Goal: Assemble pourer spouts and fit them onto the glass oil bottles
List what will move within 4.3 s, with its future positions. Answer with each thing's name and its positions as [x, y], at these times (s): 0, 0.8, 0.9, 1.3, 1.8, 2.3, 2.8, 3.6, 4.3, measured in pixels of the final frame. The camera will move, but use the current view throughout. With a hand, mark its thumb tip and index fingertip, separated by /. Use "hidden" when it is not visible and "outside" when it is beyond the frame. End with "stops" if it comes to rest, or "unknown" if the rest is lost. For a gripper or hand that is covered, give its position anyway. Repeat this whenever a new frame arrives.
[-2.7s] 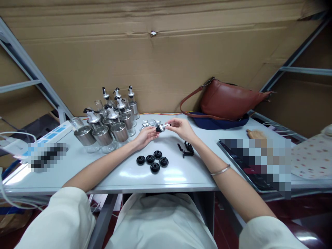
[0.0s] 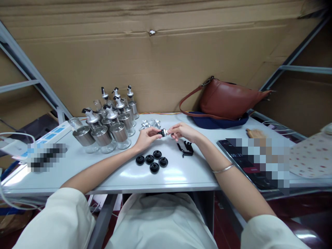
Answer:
left hand: [163, 137]/[161, 133] [161, 135]/[163, 132] [161, 134]/[162, 130] [160, 130]/[159, 126] [159, 127]/[157, 128] [156, 126]/[157, 129] [158, 126]/[158, 129] [163, 133]/[160, 129] [163, 135]/[165, 133]
right hand: [167, 133]/[168, 135] [165, 133]/[166, 136] [164, 132]/[166, 135] [163, 127]/[163, 130] [163, 128]/[161, 127] [163, 129]/[161, 128] [163, 129]/[161, 128] [164, 128]/[167, 133] [165, 131]/[169, 136]

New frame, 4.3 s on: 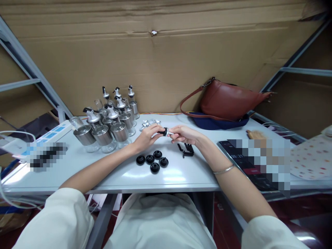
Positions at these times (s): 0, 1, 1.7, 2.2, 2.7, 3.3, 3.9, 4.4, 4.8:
silver pourer spout with black base: [165, 131] [164, 127] [159, 129] [163, 125] [165, 128] [165, 128] [163, 127] [161, 126] [159, 129]
left hand: [164, 135]/[166, 134] [160, 130]/[163, 126] [157, 124]/[158, 128] [158, 123]/[160, 126] [161, 129]/[164, 127] [162, 132]/[165, 127] [161, 130]/[163, 126] [161, 125]/[161, 126] [158, 126]/[158, 130]
right hand: [166, 132]/[169, 136] [165, 128]/[166, 132] [162, 130]/[163, 130] [165, 124]/[167, 128] [167, 126]/[171, 130] [167, 127]/[170, 132] [166, 128]/[167, 131] [163, 128]/[165, 129] [162, 130]/[162, 131]

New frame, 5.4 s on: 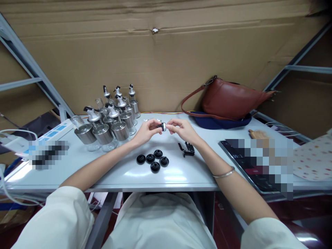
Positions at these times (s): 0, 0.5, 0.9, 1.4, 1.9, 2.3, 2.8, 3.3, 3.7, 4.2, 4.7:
silver pourer spout with black base: [163, 127] [167, 132] [165, 129] [162, 127] [160, 128] [160, 130] [163, 131] [165, 133] [164, 128] stops
left hand: [165, 129]/[161, 127] [164, 135]/[166, 133] [162, 132]/[163, 131] [163, 129]/[159, 127] [160, 127]/[157, 129] [162, 129]/[158, 130] [165, 133]/[162, 132] [164, 135]/[164, 136] [164, 130]/[161, 129] stops
right hand: [165, 125]/[167, 129] [167, 132]/[169, 137] [165, 129]/[168, 133] [163, 127]/[165, 132] [162, 129]/[162, 131] [162, 131]/[162, 132] [165, 130]/[167, 135] [165, 131]/[168, 138] [165, 126]/[166, 132] stops

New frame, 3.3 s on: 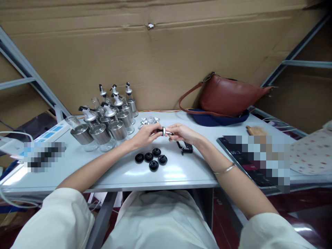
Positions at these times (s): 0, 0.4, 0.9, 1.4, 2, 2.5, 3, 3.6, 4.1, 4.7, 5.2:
silver pourer spout with black base: [163, 131] [161, 126] [161, 125] [161, 126] [158, 125] [162, 125] [160, 128] [160, 134] stops
left hand: [162, 133]/[162, 134] [162, 129]/[159, 127] [164, 127]/[157, 126] [162, 128]/[159, 127] [159, 129]/[161, 123] [162, 126]/[158, 125] [161, 129]/[156, 127] [161, 135]/[157, 132] stops
right hand: [163, 130]/[166, 136] [162, 125]/[164, 131] [162, 125]/[163, 130] [163, 123]/[166, 131] [160, 124]/[160, 123] [163, 123]/[160, 124] [161, 129]/[158, 127] [159, 135]/[159, 135] [160, 134]/[160, 135] stops

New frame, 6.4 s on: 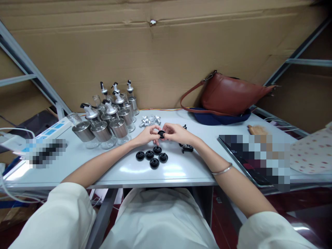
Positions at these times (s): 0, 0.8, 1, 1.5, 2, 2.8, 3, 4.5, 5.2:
silver pourer spout with black base: [161, 134] [161, 130] [161, 129] [161, 127] [161, 127] [163, 131] [162, 133] [161, 131] [160, 123]
left hand: [162, 138]/[160, 132] [162, 134]/[161, 129] [163, 132]/[162, 127] [163, 132]/[164, 124] [162, 131]/[164, 124] [161, 136]/[164, 128] [161, 137]/[164, 131] [163, 135]/[165, 129] [160, 129]/[160, 118]
right hand: [164, 136]/[165, 135] [163, 133]/[163, 132] [163, 131]/[162, 130] [163, 127]/[163, 129] [163, 129]/[162, 128] [165, 136]/[168, 130] [165, 138]/[168, 131] [165, 132]/[166, 132] [163, 126]/[164, 130]

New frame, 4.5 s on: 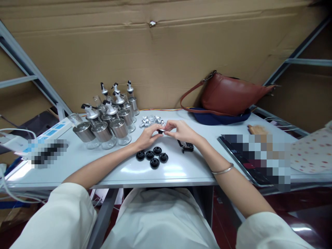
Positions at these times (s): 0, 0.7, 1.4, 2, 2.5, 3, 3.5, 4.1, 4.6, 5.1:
silver pourer spout with black base: [161, 131] [160, 123] [163, 124] [161, 127] [161, 125] [159, 126] [163, 125] [166, 126] [165, 124] [165, 126]
left hand: [163, 135]/[165, 129] [160, 129]/[160, 118] [161, 129]/[160, 119] [162, 130]/[159, 129] [162, 126]/[157, 128] [159, 123]/[156, 130] [162, 125]/[159, 133] [165, 124]/[160, 132] [164, 124]/[162, 130] [163, 129]/[162, 129]
right hand: [165, 133]/[166, 132] [163, 126]/[164, 130] [168, 127]/[167, 130] [164, 128]/[165, 133] [163, 127]/[165, 129] [161, 129]/[160, 126] [165, 128]/[161, 123] [166, 127]/[167, 128] [166, 121]/[170, 128] [164, 121]/[172, 130]

